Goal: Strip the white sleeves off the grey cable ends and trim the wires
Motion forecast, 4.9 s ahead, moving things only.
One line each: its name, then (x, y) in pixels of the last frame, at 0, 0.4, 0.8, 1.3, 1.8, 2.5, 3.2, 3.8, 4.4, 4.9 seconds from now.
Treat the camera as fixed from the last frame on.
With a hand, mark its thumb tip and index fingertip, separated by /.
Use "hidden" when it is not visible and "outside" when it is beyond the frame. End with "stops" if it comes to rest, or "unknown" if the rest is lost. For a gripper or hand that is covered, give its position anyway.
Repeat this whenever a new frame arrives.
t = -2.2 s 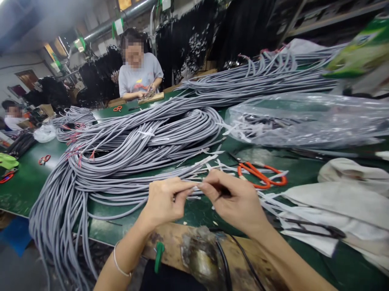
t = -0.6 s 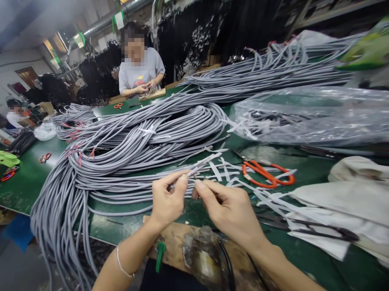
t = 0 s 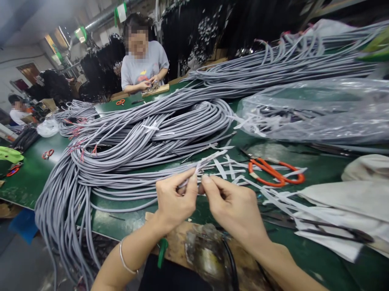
orange-handled scissors: (271, 171) (271, 171) (271, 171) (271, 171) (271, 171) (271, 171) (271, 171) (271, 171) (255, 164) (230, 165)
grey cable: (192, 176) (187, 173) (195, 186) (204, 188) (204, 198) (201, 192) (187, 170) (190, 171) (175, 164) (168, 162)
thin dark stripping blade: (205, 188) (276, 171) (227, 171) (237, 166) (235, 170) (234, 168) (232, 164) (211, 183) (203, 191) (203, 191)
left hand: (194, 176)/(201, 168) (193, 176)/(202, 174) (200, 184)/(204, 187) (208, 188)/(210, 196) (207, 204)/(216, 204) (201, 194)/(208, 199) (191, 174)/(193, 174) (194, 164)/(179, 182) (181, 167)/(182, 164) (174, 162)/(174, 167)
right hand: (200, 177)/(203, 198) (247, 153)/(227, 165) (203, 178)/(209, 185) (209, 168)/(212, 176) (215, 164)/(220, 171) (202, 169)/(209, 178) (207, 162)/(205, 176) (190, 174)/(187, 181) (252, 161)/(263, 164) (212, 157)/(220, 159)

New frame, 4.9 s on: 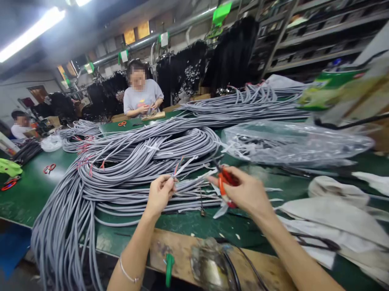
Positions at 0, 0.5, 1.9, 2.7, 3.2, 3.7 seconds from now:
orange-handled scissors: (225, 183) (204, 195) (201, 197) (229, 186) (215, 195) (216, 197)
grey cable: (173, 178) (181, 185) (178, 183) (188, 188) (188, 187) (183, 185)
left hand: (179, 177)/(178, 183) (181, 181)/(184, 191) (179, 181)/(184, 192) (190, 189)/(192, 191) (196, 182)/(199, 185) (187, 179)/(186, 186)
right hand: (209, 175)/(216, 178) (190, 187)/(196, 185) (190, 188)/(199, 193) (204, 177)/(214, 189) (198, 186)/(206, 193) (191, 187)/(203, 193)

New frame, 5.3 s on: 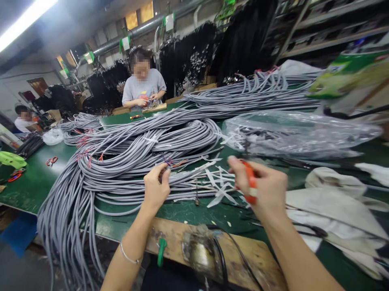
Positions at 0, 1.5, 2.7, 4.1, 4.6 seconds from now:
orange-handled scissors: (250, 178) (249, 187) stops
grey cable: hidden (184, 167) (191, 176) (190, 177) (187, 178)
thin dark stripping blade: (197, 192) (237, 167) (220, 186) (214, 186) (217, 186)
left hand: (167, 169)/(168, 164) (180, 170)/(185, 167) (193, 177)/(198, 172) (192, 177)/(197, 175) (188, 175)/(192, 172)
right hand: (224, 158)/(230, 177) (213, 159)/(204, 164) (205, 174)/(206, 189) (200, 175)/(201, 189) (203, 175)/(205, 190)

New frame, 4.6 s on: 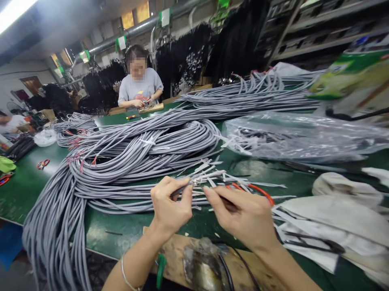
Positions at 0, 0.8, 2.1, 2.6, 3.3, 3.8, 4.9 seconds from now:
grey cable: (188, 187) (192, 191) (191, 183) (182, 176) (187, 181) stops
thin dark stripping blade: (225, 201) (220, 207) (216, 201) (218, 197) (221, 197) (221, 195) (216, 196)
left hand: (189, 183)/(193, 179) (189, 189)/(199, 186) (190, 185)/(199, 183) (183, 177)/(185, 169) (184, 180)/(192, 181) (188, 182)/(193, 178) (187, 181)/(194, 182)
right hand: (206, 186)/(209, 202) (202, 191)/(201, 202) (200, 184)/(200, 198) (203, 182)/(202, 196) (206, 182)/(206, 196) (202, 182)/(206, 201) (198, 181)/(207, 203)

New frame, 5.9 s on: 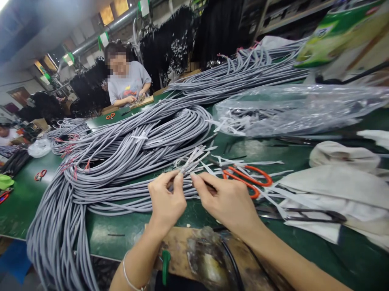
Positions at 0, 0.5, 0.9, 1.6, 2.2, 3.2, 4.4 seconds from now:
thin dark stripping blade: (209, 187) (224, 195) (221, 190) (218, 183) (206, 172) (202, 173) hidden
left hand: (179, 174)/(186, 172) (181, 174)/(190, 177) (177, 175)/(185, 173) (183, 177)/(189, 171) (177, 172)/(183, 170) (175, 162)/(175, 175) (175, 179)/(184, 175)
right hand: (194, 174)/(198, 190) (200, 185)/(193, 192) (198, 167)/(198, 172) (196, 171)/(196, 185) (183, 173)/(189, 171) (181, 174)/(184, 179) (200, 177)/(193, 185)

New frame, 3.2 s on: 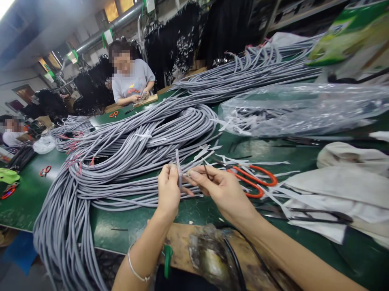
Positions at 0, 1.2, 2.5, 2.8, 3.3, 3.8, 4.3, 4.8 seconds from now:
grey cable: (179, 174) (183, 176) (192, 180) (194, 179) (195, 177) (195, 179) (191, 180) (185, 178)
thin dark stripping blade: (206, 171) hidden hidden hidden hidden hidden hidden (229, 171)
left hand: (179, 160)/(179, 172) (180, 176)/(189, 172) (189, 178)/(192, 179) (187, 178)/(198, 175) (189, 181)/(201, 173) (186, 180)/(205, 179) (190, 179)/(181, 190) (188, 174)/(168, 178)
right hand: (186, 172)/(188, 177) (205, 174)/(198, 182) (201, 176)/(201, 189) (206, 170)/(205, 185) (209, 167)/(206, 182) (205, 167)/(208, 182) (234, 148)/(232, 154) (192, 179)/(198, 164)

